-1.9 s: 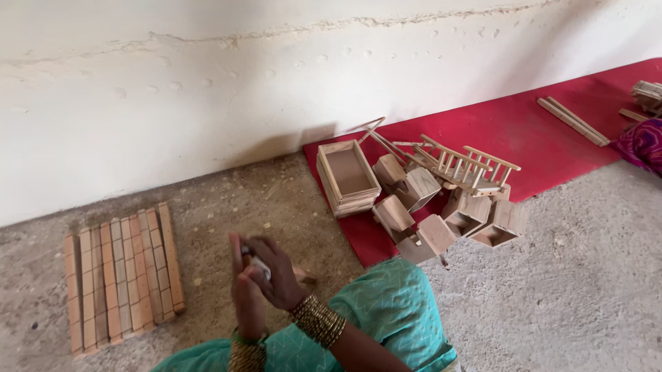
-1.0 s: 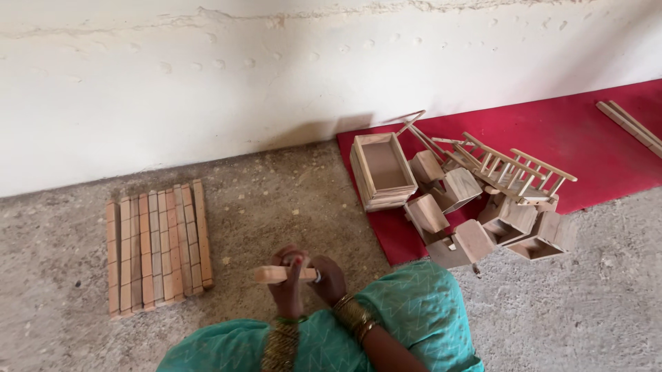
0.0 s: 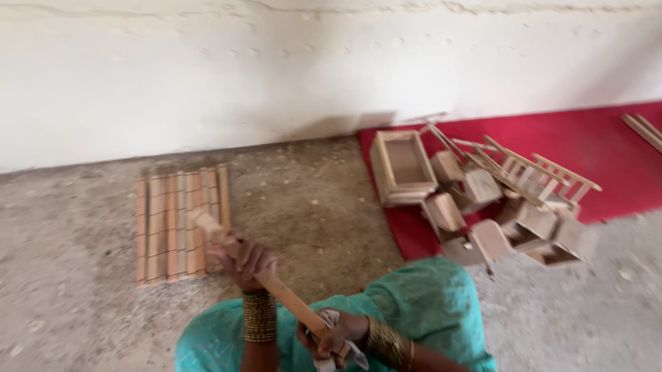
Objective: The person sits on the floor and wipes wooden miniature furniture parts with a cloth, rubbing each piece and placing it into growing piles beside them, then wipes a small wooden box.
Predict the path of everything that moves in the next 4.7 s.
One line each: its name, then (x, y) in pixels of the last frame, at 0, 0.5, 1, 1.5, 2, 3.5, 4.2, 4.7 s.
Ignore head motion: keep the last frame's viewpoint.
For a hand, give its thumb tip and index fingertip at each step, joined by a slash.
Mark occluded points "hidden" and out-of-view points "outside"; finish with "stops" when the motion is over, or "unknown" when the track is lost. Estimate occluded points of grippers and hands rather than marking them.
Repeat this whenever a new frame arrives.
white wiping cloth: (339, 346) (358, 284) (336, 362) (423, 242) (373, 196) (315, 236) hidden hidden
grooved wooden stick: (271, 281) (283, 268) (262, 283) (321, 257) (384, 182) (297, 204) (405, 222) (388, 209)
left hand: (211, 244)/(232, 240) (274, 238)/(273, 235) (214, 244)/(231, 225) (263, 233)/(265, 233) (328, 244)/(349, 246) (312, 241)/(326, 255) (333, 258)/(339, 261) (298, 239)/(293, 245)
right hand: (319, 345)/(303, 337) (314, 277)/(319, 273) (315, 357)/(320, 357) (397, 235)/(402, 235) (350, 192)/(357, 186) (306, 244)/(316, 239) (415, 240)/(419, 239) (397, 236)/(402, 237)

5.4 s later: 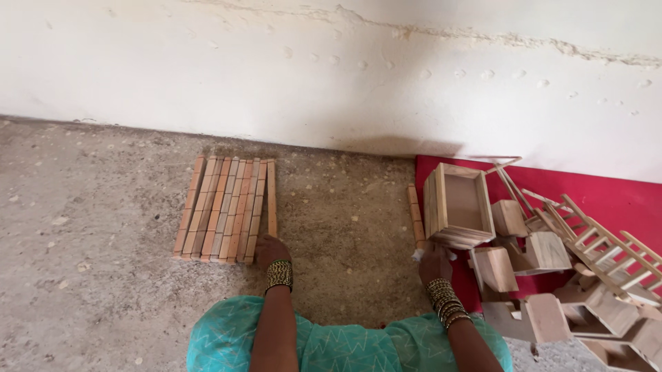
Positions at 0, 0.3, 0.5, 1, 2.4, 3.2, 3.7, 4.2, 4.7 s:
white wiping cloth: (419, 253) (411, 256) (404, 253) (375, 248) (447, 195) (414, 225) (445, 185) (374, 252) (311, 282)
grooved wooden stick: (417, 222) (424, 236) stops
grooved wooden stick: (272, 205) (307, 199) (356, 204) (381, 213) (406, 251) (396, 218) (410, 241) (383, 201) (280, 236)
left hand: (281, 240)/(258, 234) (319, 223)/(325, 229) (354, 246)/(355, 248) (373, 264)/(370, 250) (393, 288)/(387, 276) (385, 274)/(381, 263) (393, 283)/(387, 268) (388, 286)/(385, 262) (291, 227)/(295, 228)
right hand: (421, 252)/(429, 236) (409, 248)/(412, 231) (404, 230)/(396, 231) (348, 254)/(358, 249) (430, 194)/(445, 190) (406, 237)/(417, 223) (446, 165)/(452, 164) (363, 247)/(375, 237) (321, 288)/(323, 269)

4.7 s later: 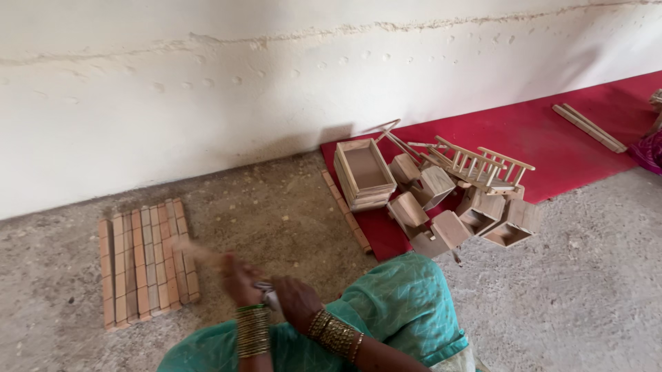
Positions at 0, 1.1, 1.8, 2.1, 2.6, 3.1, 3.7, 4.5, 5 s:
white wiping cloth: (267, 293) (330, 262) (356, 239) (357, 237) (357, 236) (363, 230) (335, 241) (375, 177) (317, 230)
grooved wooden stick: (219, 262) (271, 242) (337, 201) (338, 197) (337, 195) (342, 206) stops
grooved wooden stick: (186, 249) (186, 249) (186, 249) (186, 249) (190, 245) (200, 244) (259, 206) (342, 224) (307, 202)
grooved wooden stick: (177, 253) (177, 253) (177, 253) (177, 253) (180, 246) (191, 248) (197, 247) stops
left hand: (228, 251)/(233, 251) (157, 259)/(157, 253) (203, 283)/(164, 293) (208, 288)/(176, 288) (201, 281)/(169, 289) (204, 268)/(200, 289) (295, 245)/(279, 245) (330, 261)/(319, 252) (333, 251)/(326, 254)
right hand: (279, 294)/(274, 277) (326, 275)/(327, 258) (357, 243)/(367, 238) (358, 240)/(368, 231) (354, 239)/(367, 229) (357, 232)/(373, 222) (334, 215)/(334, 231) (366, 162)/(365, 167) (301, 227)/(304, 225)

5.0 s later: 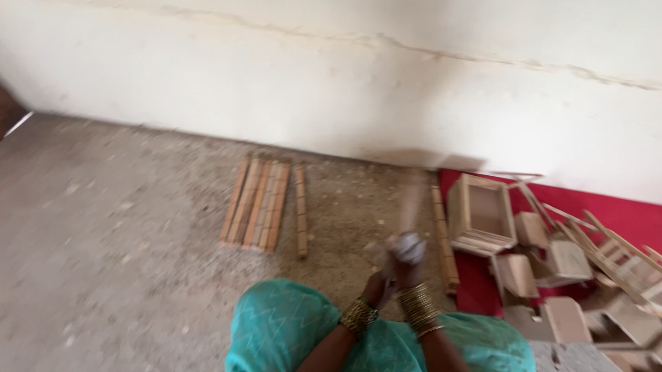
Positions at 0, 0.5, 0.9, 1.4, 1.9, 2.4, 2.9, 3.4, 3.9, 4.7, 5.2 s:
white wiping cloth: (405, 247) (389, 270) (369, 290) (375, 291) (433, 269) (434, 267) (433, 269) (432, 267) (432, 263) (391, 275) (472, 235)
grooved wooden stick: (409, 217) (376, 224) (339, 243) (358, 230) (454, 211) (459, 217) (462, 209) (456, 208) stops
grooved wooden stick: (301, 211) (301, 211) (301, 211) (301, 211) (301, 211) (301, 211) (299, 206) (299, 211) (353, 222) (435, 239) (436, 269)
left hand: (412, 275)/(403, 274) (372, 245)/(375, 245) (311, 233)/(318, 229) (334, 231)/(346, 228) (348, 251)/(353, 249) (321, 242)/(317, 239) (301, 251)/(282, 241) (305, 245)/(285, 243) (355, 251)/(353, 249) (400, 289)/(396, 271) (409, 300)/(407, 286)
right hand: (391, 237)/(394, 236) (388, 272)/(394, 263) (368, 296)/(374, 286) (372, 300)/(378, 289) (436, 277)/(443, 275) (442, 274)/(447, 273) (442, 276)/(449, 275) (437, 277)/(445, 273) (431, 273)/(446, 268) (391, 257)/(394, 254) (473, 223)/(483, 221)

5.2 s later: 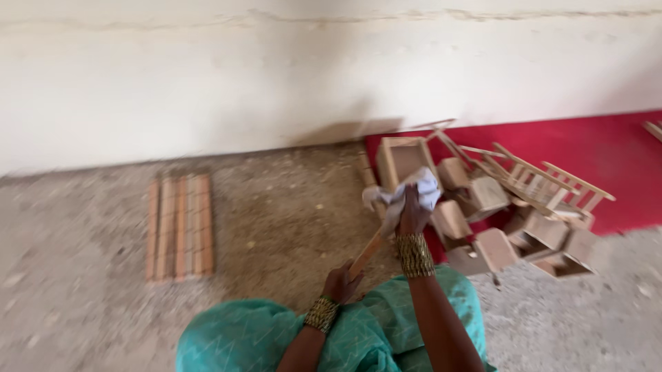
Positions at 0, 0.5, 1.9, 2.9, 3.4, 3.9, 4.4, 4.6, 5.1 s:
white wiping cloth: (405, 193) (384, 203) (321, 272) (387, 227) (389, 231) (373, 239) (374, 237) (378, 235) (392, 231)
grooved wooden stick: (378, 240) (380, 213) (290, 246) (377, 184) (374, 183) (355, 197) (356, 195) (355, 193) (360, 205)
grooved wooden stick: (206, 224) (206, 224) (206, 224) (206, 224) (206, 224) (208, 216) (217, 216) (216, 216) (238, 218)
left hand: (367, 270)/(363, 258) (368, 257)/(365, 252) (278, 228)/(283, 224) (210, 249)/(184, 248) (221, 255)/(191, 253) (222, 255)/(200, 252) (223, 257)/(198, 256) (224, 254)/(203, 254) (256, 227)/(255, 236)
right hand: (404, 183)/(413, 178) (380, 191)/(390, 185) (326, 277)/(333, 266) (389, 230)/(400, 229) (390, 239)/(401, 233) (380, 243)/(384, 234) (369, 238)/(383, 230) (375, 235)/(386, 228) (397, 228)/(402, 220)

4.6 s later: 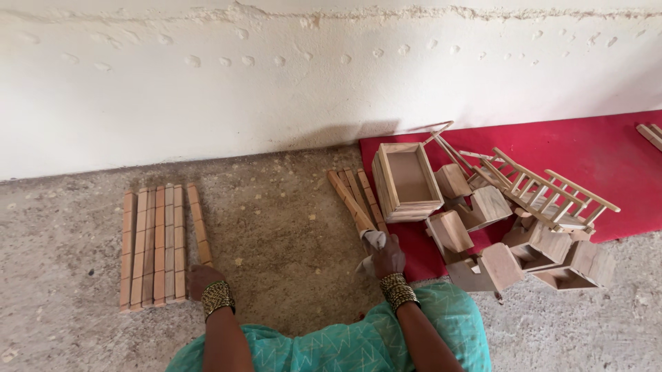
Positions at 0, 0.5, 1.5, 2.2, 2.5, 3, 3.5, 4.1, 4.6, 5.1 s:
white wiping cloth: (372, 242) (387, 238) (355, 253) (374, 230) (404, 238) (466, 237) (411, 230) (363, 239) (338, 258) (351, 260)
grooved wooden stick: (351, 204) (356, 216) stops
grooved wooden stick: (200, 229) (226, 230) (361, 223) (369, 229) (392, 241) (412, 261) (392, 245) (341, 200) (260, 253) (282, 255)
left hand: (209, 266)/(186, 267) (243, 237)/(243, 247) (349, 285)/(337, 262) (347, 289)/(340, 267) (350, 289)/(350, 270) (365, 293)/(367, 272) (378, 292)/(381, 291) (354, 241)/(336, 209) (222, 241)/(234, 233) (220, 237)/(232, 228)
right hand: (369, 243)/(381, 235) (392, 234)/(397, 227) (334, 249)/(337, 248) (386, 227)/(378, 218) (399, 222)/(402, 211) (471, 211)/(468, 212) (422, 196)/(416, 214) (340, 235)/(345, 232) (329, 265)/(324, 247) (333, 265)/(326, 251)

